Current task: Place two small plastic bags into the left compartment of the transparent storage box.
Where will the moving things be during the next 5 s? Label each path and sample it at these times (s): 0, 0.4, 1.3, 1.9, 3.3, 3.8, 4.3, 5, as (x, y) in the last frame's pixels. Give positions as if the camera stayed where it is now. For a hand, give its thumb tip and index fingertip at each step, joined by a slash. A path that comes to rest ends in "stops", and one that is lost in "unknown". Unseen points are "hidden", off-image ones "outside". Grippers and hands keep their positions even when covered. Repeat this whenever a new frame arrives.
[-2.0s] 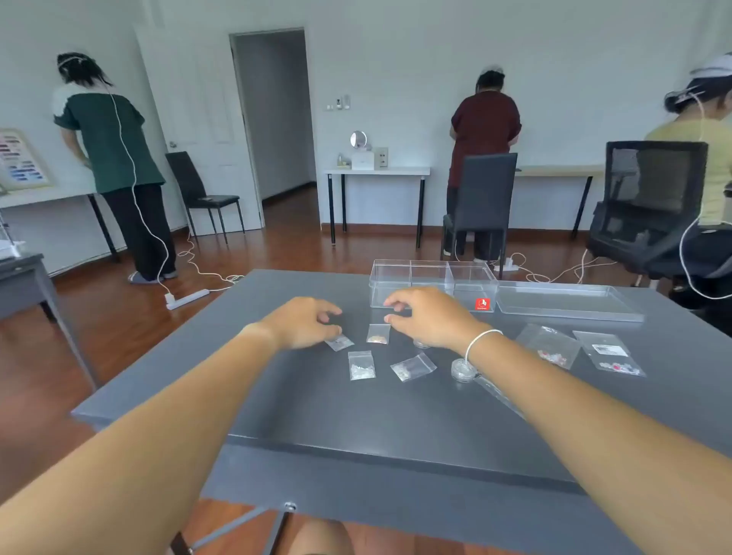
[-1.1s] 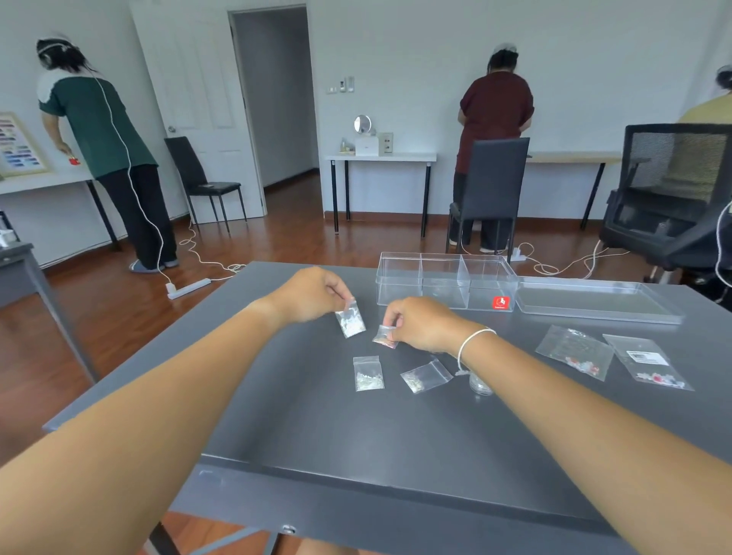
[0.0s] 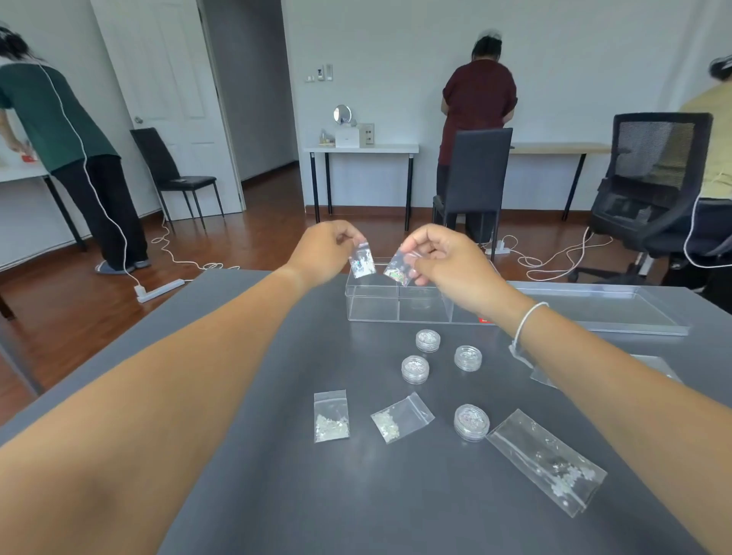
small zip bag of silver sequins: (361, 261) (368, 301) (369, 308) hidden hidden hidden hidden hidden
small zip bag of pale gold beads: (399, 269) (403, 263) (372, 284) (369, 306) (369, 306) hidden hidden hidden
small zip bag of white beads: (332, 415) (332, 415) (332, 415) (329, 420) (365, 264) (372, 304) stops
small zip bag of white beads: (401, 418) (401, 418) (401, 418) (401, 418) (397, 418) (401, 407) (399, 301) (385, 275)
left hand: (351, 240)/(363, 245) (366, 277)/(376, 284) (345, 371)/(346, 368) (344, 408)/(347, 394) (361, 240)/(371, 241) (369, 277)/(382, 285) (363, 278)/(371, 273) (352, 296)/(359, 280)
right hand: (408, 258)/(402, 254) (413, 248)/(390, 245) (374, 263)/(364, 267) (381, 271)/(368, 272) (390, 434)/(380, 413) (398, 406)/(391, 412) (402, 296)/(394, 303) (403, 265)/(388, 271)

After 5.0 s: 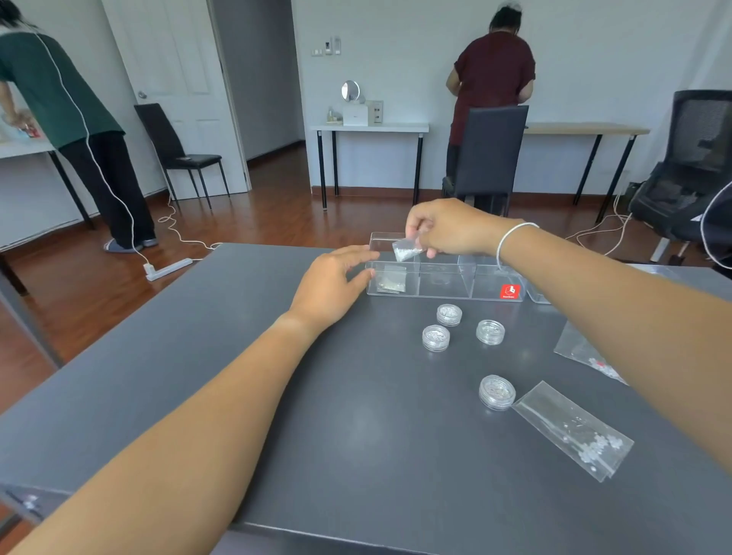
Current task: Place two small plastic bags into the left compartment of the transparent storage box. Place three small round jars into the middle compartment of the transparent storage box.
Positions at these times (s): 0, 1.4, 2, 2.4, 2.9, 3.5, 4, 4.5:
small zip bag of white beads: (406, 248) (396, 281) stops
small round clear jar: (436, 338) (436, 338) (435, 336) (435, 339) (431, 310) (446, 240) (433, 257) (429, 265)
small round clear jar: (491, 332) (491, 332) (488, 331) (489, 334) (485, 320) (472, 246) stops
left hand: (372, 270)/(378, 253) (367, 267)/(375, 258) (449, 346)/(459, 325) (441, 352)/(453, 340) (440, 317)/(445, 310) (454, 244)/(453, 243) (439, 261)/(436, 259) (434, 265)/(437, 265)
right hand: (424, 239)/(409, 244) (425, 253)/(412, 252) (478, 337)/(473, 315) (482, 342)/(489, 339) (480, 328)/(490, 329) (467, 249)/(484, 253) (468, 240)/(483, 247) (468, 243)/(481, 248)

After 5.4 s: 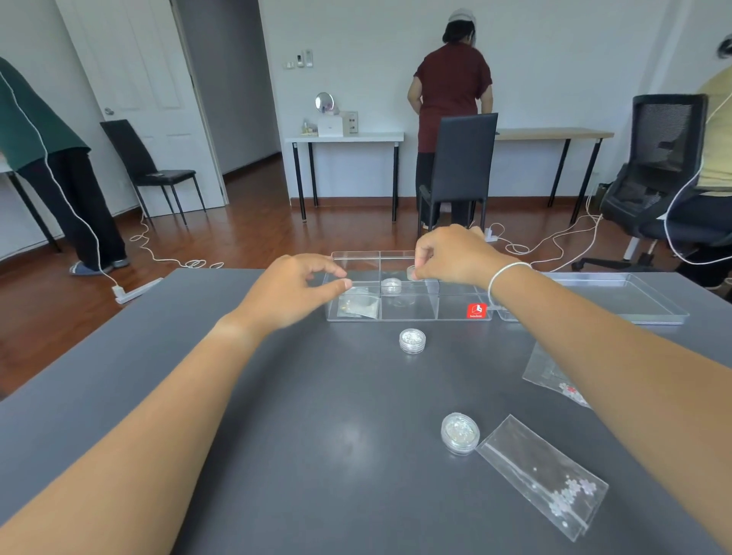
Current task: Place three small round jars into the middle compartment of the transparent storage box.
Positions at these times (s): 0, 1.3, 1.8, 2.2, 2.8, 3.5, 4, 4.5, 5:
small round clear jar: (412, 340) (412, 340) (412, 341) (414, 340) (395, 298) (386, 294) (396, 278) (396, 286) (397, 293)
small round clear jar: (413, 274) (422, 299) stops
small round clear jar: (460, 433) (452, 430) (457, 423) (455, 328) (418, 284) stops
left hand: (349, 283)/(349, 279) (405, 319)/(410, 305) (416, 351)/(425, 335) (422, 347)/(425, 340) (402, 303)/(408, 297) (392, 297)/(400, 290) (405, 278)/(409, 275) (403, 287)/(409, 286) (404, 301)/(401, 292)
right hand: (407, 271)/(420, 274) (435, 441)/(424, 405) (444, 446)/(439, 420) (450, 339)/(446, 323) (413, 291)/(415, 285) (432, 296)/(431, 299) (459, 308)/(445, 284) (462, 305)/(449, 278) (462, 306)/(450, 278)

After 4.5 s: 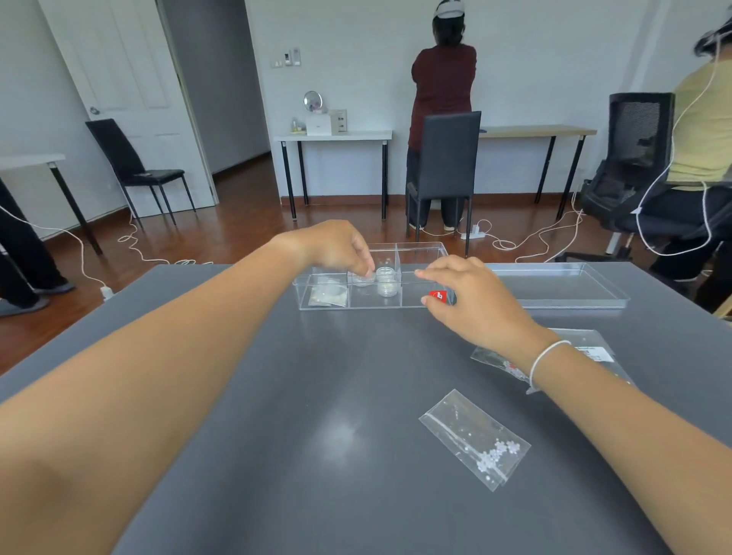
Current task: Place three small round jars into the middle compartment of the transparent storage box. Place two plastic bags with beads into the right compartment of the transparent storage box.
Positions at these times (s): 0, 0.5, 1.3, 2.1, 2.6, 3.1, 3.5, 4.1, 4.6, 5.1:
long clear bag of white flower beads: (475, 438) (475, 438) (475, 438) (475, 438) (475, 438) (473, 431) (453, 399) (430, 258) (423, 271) (425, 290)
clear bag of pink and white beads: (499, 360) (499, 360) (499, 360) (499, 360) (499, 360) (511, 355) (500, 355) (496, 364) (491, 335) (493, 287)
left hand: (370, 277)/(375, 275) (372, 290)/(369, 282) (327, 288)/(328, 268) (316, 282)/(321, 253) (467, 426)/(487, 391) (466, 434)/(490, 405) (440, 381)/(451, 374) (410, 234)/(432, 234) (413, 243)/(428, 250) (405, 237)/(415, 227)
right hand: (422, 292)/(412, 268) (422, 293)/(414, 267) (426, 293)/(415, 267) (439, 292)/(428, 269) (498, 354)/(483, 324) (490, 374)/(482, 319) (478, 373)/(466, 306) (467, 346)/(457, 324) (510, 313)/(468, 272) (502, 255)/(491, 251)

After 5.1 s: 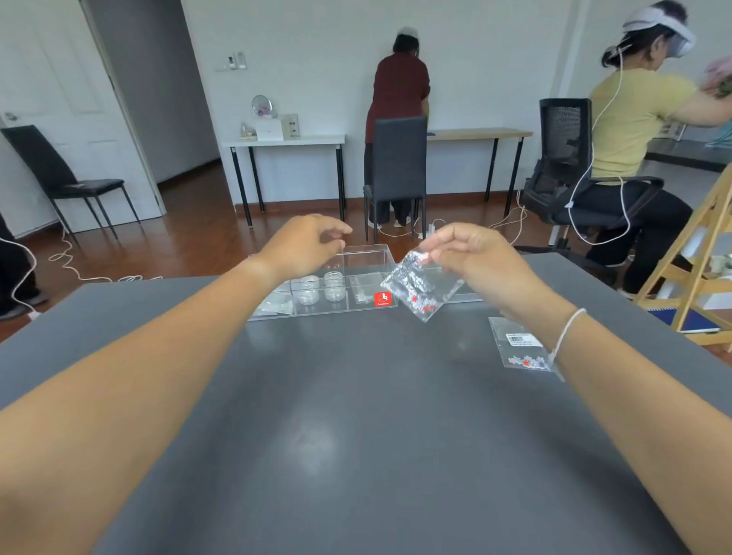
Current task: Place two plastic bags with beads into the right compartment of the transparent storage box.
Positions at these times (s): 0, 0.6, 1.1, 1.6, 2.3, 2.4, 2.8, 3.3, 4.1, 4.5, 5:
clear bag of pink and white beads: (421, 284) (368, 237) (362, 269) (360, 277) (352, 291) stops
labelled clear bag of colorful beads: (520, 343) (520, 343) (520, 343) (520, 343) (520, 343) (520, 343) (520, 343) (501, 343) (372, 239) (358, 262) (358, 276)
left hand: (343, 240)/(352, 230) (261, 299)/(257, 270) (243, 291)/(252, 273) (240, 292)/(253, 279) (236, 292)/(250, 283) (234, 292)/(249, 283) (238, 294)/(252, 285) (239, 293)/(251, 282) (241, 294)/(255, 288) (237, 292)/(251, 288) (235, 291)/(247, 275)
right hand: (430, 252)/(418, 249) (375, 205)/(361, 207) (369, 242)/(346, 254) (356, 257)/(346, 243) (401, 253)/(378, 259) (418, 267)/(402, 272) (482, 337)/(468, 314) (471, 323)/(452, 306) (386, 216)/(364, 199) (366, 244)/(350, 235) (391, 250)/(376, 246)

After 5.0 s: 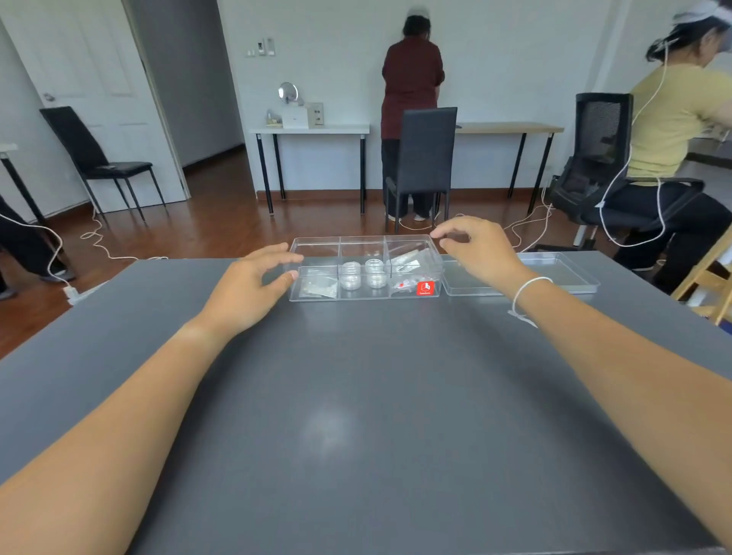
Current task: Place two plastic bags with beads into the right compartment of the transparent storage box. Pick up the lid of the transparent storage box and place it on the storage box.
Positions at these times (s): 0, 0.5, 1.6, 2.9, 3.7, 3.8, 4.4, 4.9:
transparent storage box lid: (520, 275) (520, 275) (548, 246) (374, 193) (368, 212) (369, 215) (365, 238) (366, 241)
left hand: (293, 272)/(304, 257) (463, 280)/(469, 268) (482, 263)/(487, 249) (288, 218)/(274, 186) (304, 245)/(282, 213) (305, 247)/(285, 217) (303, 253)/(288, 238) (305, 254)/(285, 242)
right hand: (444, 240)/(428, 236) (575, 286)/(564, 278) (628, 252)/(621, 251) (459, 207)/(455, 184) (427, 242)/(450, 194) (426, 246)/(450, 195) (421, 254)/(436, 222) (421, 253)/(436, 224)

